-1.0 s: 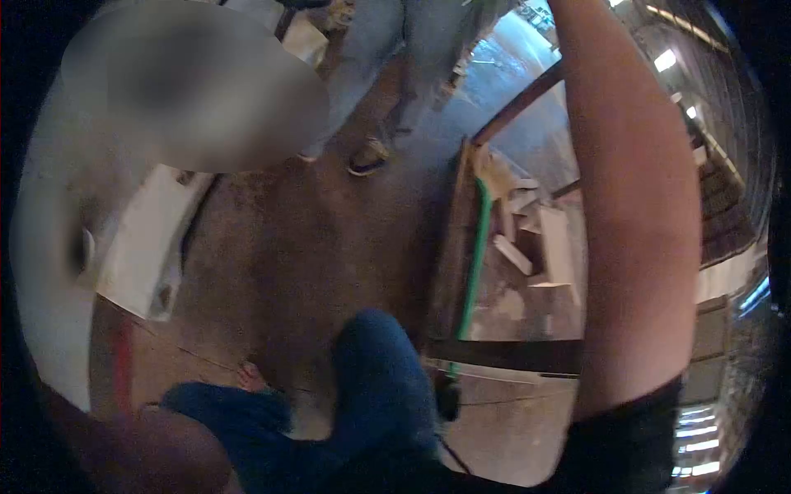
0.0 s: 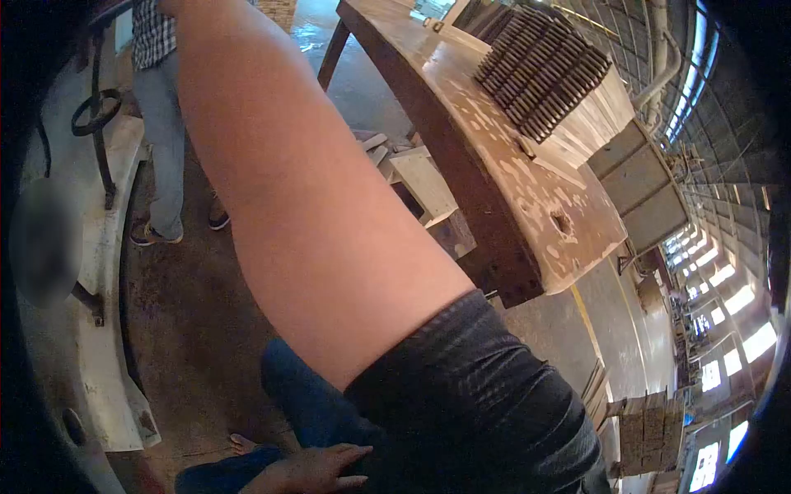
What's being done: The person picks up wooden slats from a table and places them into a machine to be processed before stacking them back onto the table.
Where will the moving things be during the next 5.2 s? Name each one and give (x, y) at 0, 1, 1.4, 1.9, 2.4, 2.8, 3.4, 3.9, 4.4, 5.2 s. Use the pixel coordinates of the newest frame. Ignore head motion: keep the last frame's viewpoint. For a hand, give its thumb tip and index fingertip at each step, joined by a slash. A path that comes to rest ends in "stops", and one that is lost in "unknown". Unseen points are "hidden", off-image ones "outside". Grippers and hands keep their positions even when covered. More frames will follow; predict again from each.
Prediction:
chrome machine lever handle: (121, 10) hidden hidden hidden (121, 6) (130, 1) hidden hidden outside outside
left hand: (355, 483)/(352, 465) (294, 416)/(272, 393) stops

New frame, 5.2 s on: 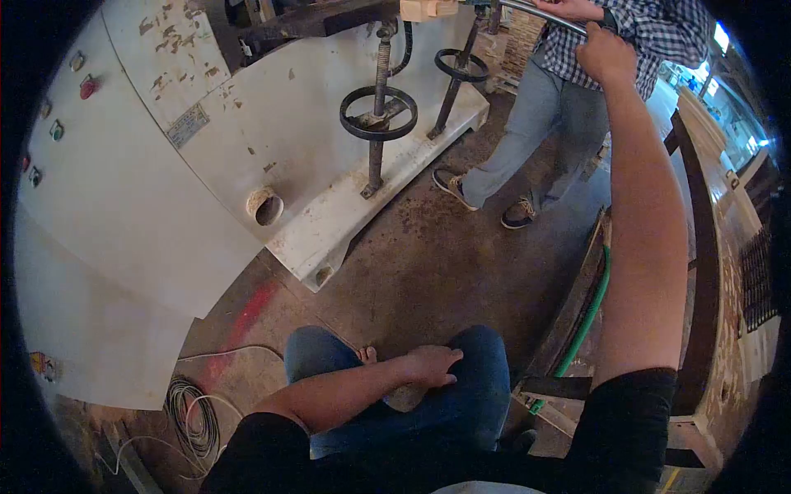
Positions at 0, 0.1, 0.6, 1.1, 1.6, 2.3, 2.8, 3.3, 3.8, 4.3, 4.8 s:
chrome machine lever handle: (544, 15) (544, 14) (543, 19) (544, 15) (543, 16) (544, 15) (542, 14) (545, 17) (546, 19) (555, 22) (565, 25)

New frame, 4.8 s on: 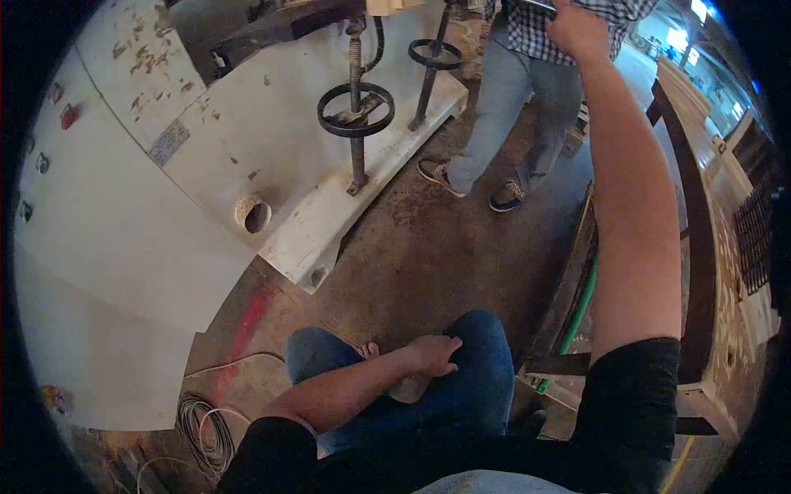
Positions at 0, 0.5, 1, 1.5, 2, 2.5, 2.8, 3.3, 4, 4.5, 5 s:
right hand: (560, 23)/(566, 21) (555, 23)/(562, 9) (556, 21)/(561, 5) (562, 24)/(569, 21) (555, 23)/(561, 8) (555, 22)/(563, 8) (554, 22)/(562, 7) (564, 25)/(571, 24) (561, 23)/(571, 16) (560, 27)/(570, 18) (556, 22)/(563, 9)

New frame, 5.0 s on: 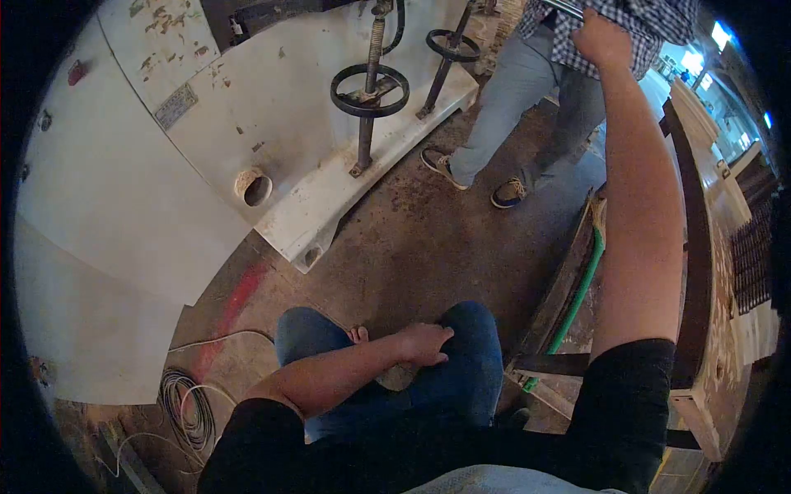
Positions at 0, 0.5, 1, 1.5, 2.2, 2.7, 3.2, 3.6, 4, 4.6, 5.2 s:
chrome machine lever handle: (561, 6) outside stops

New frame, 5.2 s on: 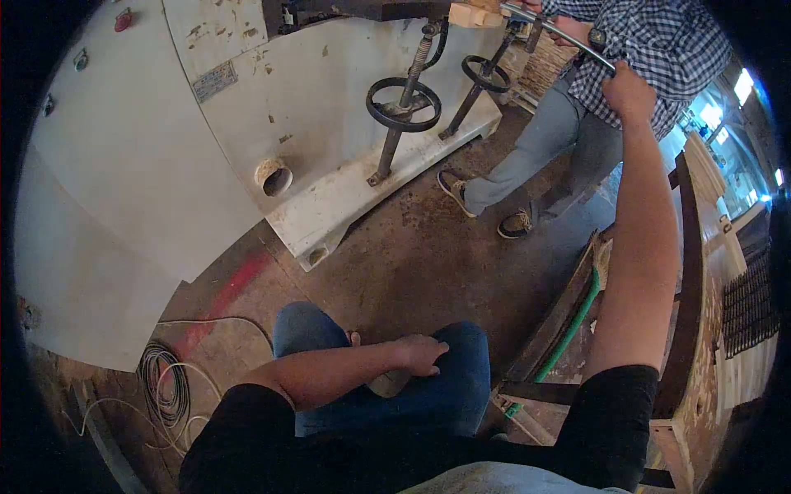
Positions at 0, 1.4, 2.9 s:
left hand: (436, 371)/(444, 349) (436, 373)/(445, 349) (443, 219)/(442, 204)

